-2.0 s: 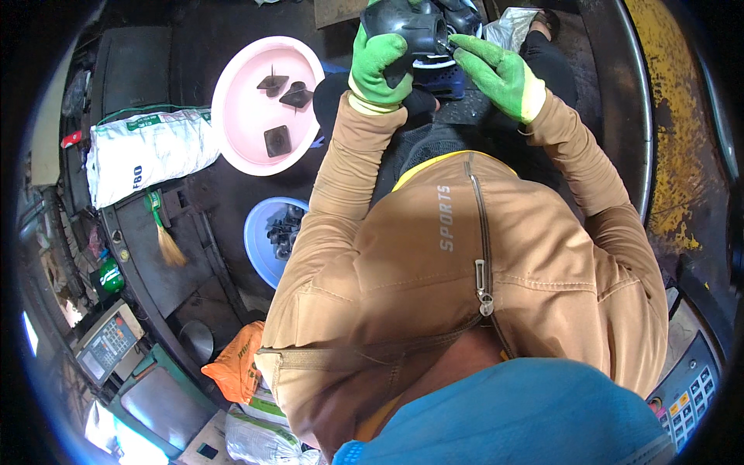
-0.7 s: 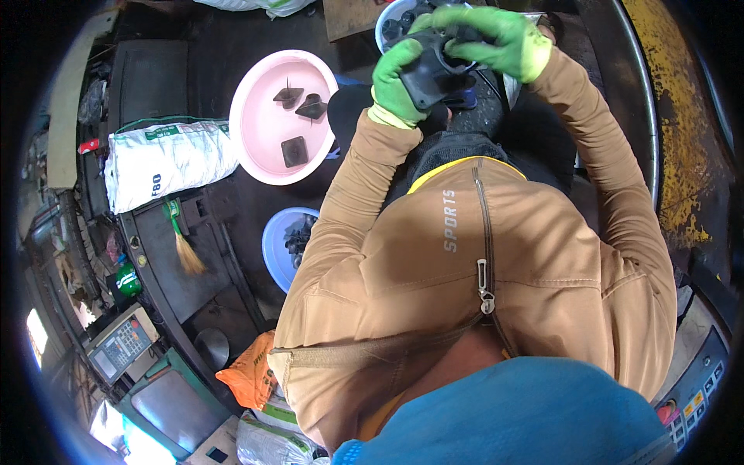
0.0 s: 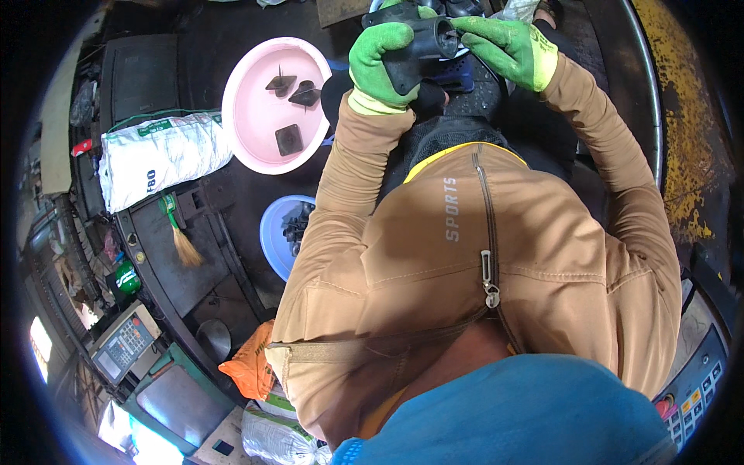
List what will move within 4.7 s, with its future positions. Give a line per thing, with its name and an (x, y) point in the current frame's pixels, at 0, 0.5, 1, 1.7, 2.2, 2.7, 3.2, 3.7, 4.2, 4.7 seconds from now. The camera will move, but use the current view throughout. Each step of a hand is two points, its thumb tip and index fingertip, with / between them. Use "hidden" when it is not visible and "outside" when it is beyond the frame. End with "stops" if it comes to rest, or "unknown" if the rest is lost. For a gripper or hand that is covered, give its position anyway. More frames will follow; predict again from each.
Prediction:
black plastic horn with square flange: (416, 49) (405, 18) (417, 14) (427, 14) (465, 12) (412, 26) (280, 87) (261, 149) (301, 228) hidden
small trimming knife with black and green handle: (467, 49) (457, 43) (520, 115) (503, 86) (495, 73) (501, 80) (508, 75) (516, 78) (524, 61) (524, 67)
left hand: (397, 32)/outside (419, 31)/outside (432, 42)/outside (378, 2)/outside (436, 43)/(432, 5) (467, 35)/outside (315, 72)/(299, 40) (257, 158)/(270, 130) (314, 204)/(324, 191) (294, 197)/(291, 196)
right hand: (471, 44)/(454, 24) (460, 54)/(444, 38) (489, 20)/(461, 39) (457, 17)/(455, 0) (487, 13)/(466, 5) (487, 14)/(476, 12) (491, 38)/(485, 42) (497, 42)/(489, 50) (500, 31)/(494, 43) (503, 32)/(498, 42)

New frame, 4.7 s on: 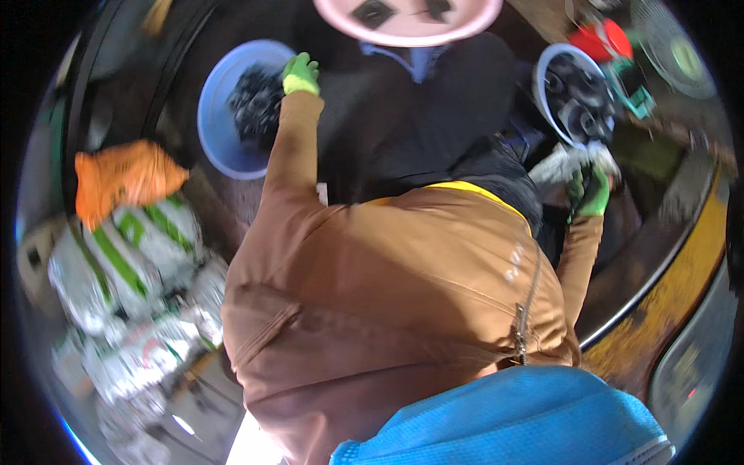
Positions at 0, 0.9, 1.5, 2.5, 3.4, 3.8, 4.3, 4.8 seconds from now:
black plastic horn with square flange: (585, 123) (579, 114) (609, 177) (615, 180) (593, 191) (608, 190) (611, 194) (592, 201)
small trimming knife with black and green handle: (578, 193) (566, 178) hidden hidden hidden hidden hidden hidden
left hand: (306, 56)/(302, 53) (588, 131)/(590, 93) (621, 202)/(626, 165) (609, 204)/(639, 178) (596, 209)/(611, 205) (604, 214)/(627, 214) (612, 209)/(633, 199) (593, 216)/(610, 214)
right hand: (596, 166)/(585, 164) (580, 161)/(571, 155) (603, 162)/(606, 148) (601, 169)/(620, 160) (560, 185)/(576, 163) (572, 174)/(593, 159) (593, 168)/(607, 158) (552, 200)/(588, 160)

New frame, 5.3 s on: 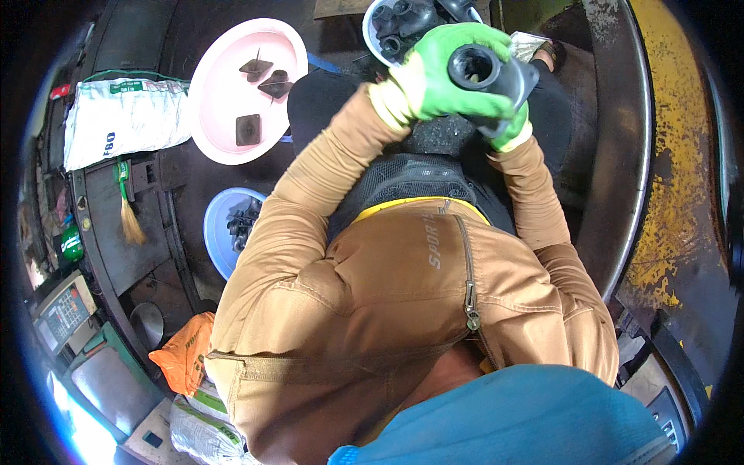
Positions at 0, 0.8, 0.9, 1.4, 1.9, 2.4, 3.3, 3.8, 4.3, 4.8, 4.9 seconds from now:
black plastic horn with square flange: (488, 79) (460, 177) (442, 86) (443, 12) (513, 57) (483, 45) (471, 43) hidden (547, 49) (493, 52) (486, 48)
small trimming knife with black and green handle: hidden hidden (462, 160) (665, 431) (689, 362) hidden hidden hidden hidden hidden hidden
left hand: (508, 112)/(510, 57) (445, 210)/(496, 190) (481, 144)/(509, 108) (466, 44)/(467, 7) (536, 70)/(555, 56) (489, 7)/(499, 14) (481, 16)/(486, 22) unknown
right hand: (472, 91)/(465, 49) (433, 174)/(408, 169) (468, 136)/(443, 150) (704, 325)/(707, 316) unknown

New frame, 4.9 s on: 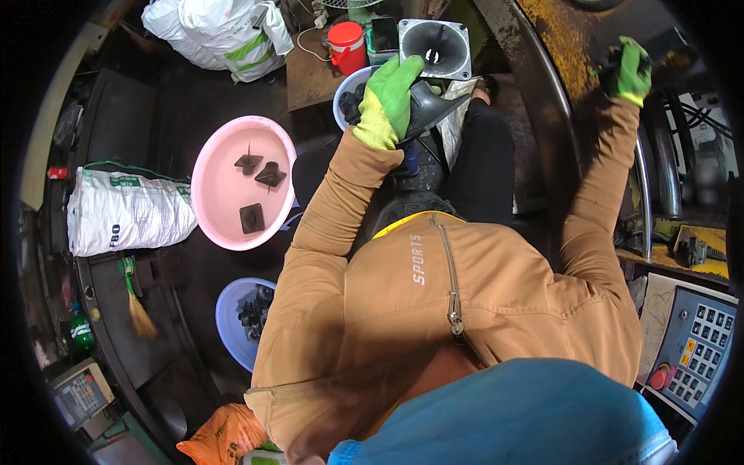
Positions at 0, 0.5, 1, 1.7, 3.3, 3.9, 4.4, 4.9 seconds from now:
black plastic horn with square flange: (428, 110) (410, 117) (378, 156) (386, 167) (380, 167) (387, 153) (515, 254) (484, 181)
black plastic horn with square flange: (434, 50) (434, 81) (386, 130) (402, 142) (394, 141) (405, 119) (580, 248) (618, 413)
small trimming knife with black and green handle: (613, 65) (654, 219) (650, 258) (650, 259) (648, 261) (651, 257) (591, 295) hidden
worn yellow sliding machine door with window: (581, 29) (635, 124) (648, 133) (670, 113) (669, 112) (662, 129) (612, 137) (612, 137)
left hand: (415, 63)/(430, 58) (407, 89)/(420, 92) (377, 136)/(386, 146) (385, 147)/(389, 148) (381, 150)/(383, 147) (385, 123)/(396, 125) (552, 228)/(572, 212) (507, 141)/(522, 155)
right hand: (631, 45)/(624, 39) (674, 206)/(671, 198) (668, 245)/(666, 244) (668, 249)/(667, 244) (667, 255)/(663, 246) (671, 247)/(669, 236) (587, 283)/(605, 265) (615, 422)/(614, 420)

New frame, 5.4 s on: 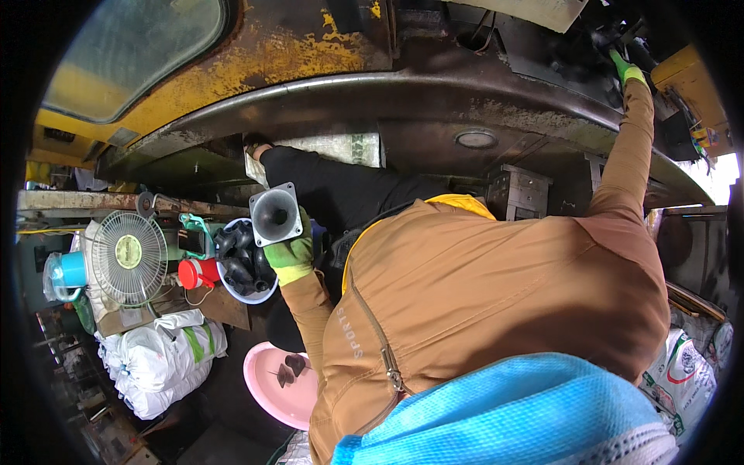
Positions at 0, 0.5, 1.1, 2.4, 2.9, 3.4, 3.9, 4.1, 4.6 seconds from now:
black plastic horn with square flange: (277, 215) (259, 220) (241, 254) (244, 257) (246, 247) (260, 248) (238, 251) (246, 256) (266, 279)
left hand: (292, 213)/(283, 205) (277, 203)/(267, 201) (234, 271)/(218, 264) (249, 248)/(229, 252) (257, 230)/(227, 248) (274, 245)/(245, 233) (253, 234)/(216, 244) (261, 240)/(228, 247) (282, 291)/(257, 254)
right hand: (604, 43)/(603, 50) (627, 39)/(623, 32) (270, 215)/(265, 210) (257, 216)/(256, 225) (251, 222)/(239, 237) (296, 260)/(263, 264) (248, 252)/(231, 247) (252, 253)/(237, 250) (271, 253)/(266, 259)

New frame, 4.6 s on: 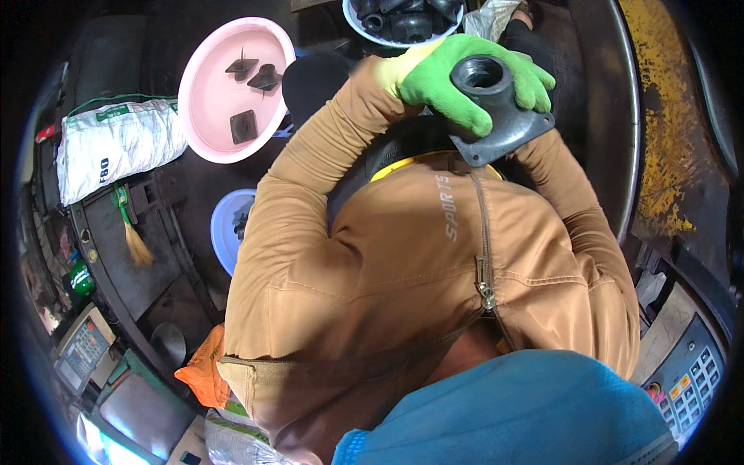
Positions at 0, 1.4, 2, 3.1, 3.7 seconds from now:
black plastic horn with square flange: (493, 102) (421, 53) (420, 10) (425, 38) (432, 37)
small trimming knife with black and green handle: hidden (470, 49) (459, 44) hidden (479, 38)
left hand: (484, 133)/(526, 93) (409, 20)/(441, 1) (433, 26)/outside outside (411, 10)/outside
right hand: (492, 84)/(470, 64) (481, 59)/(462, 33) (463, 50)/(446, 38) (491, 29)/(480, 1) (498, 54)/(477, 23)

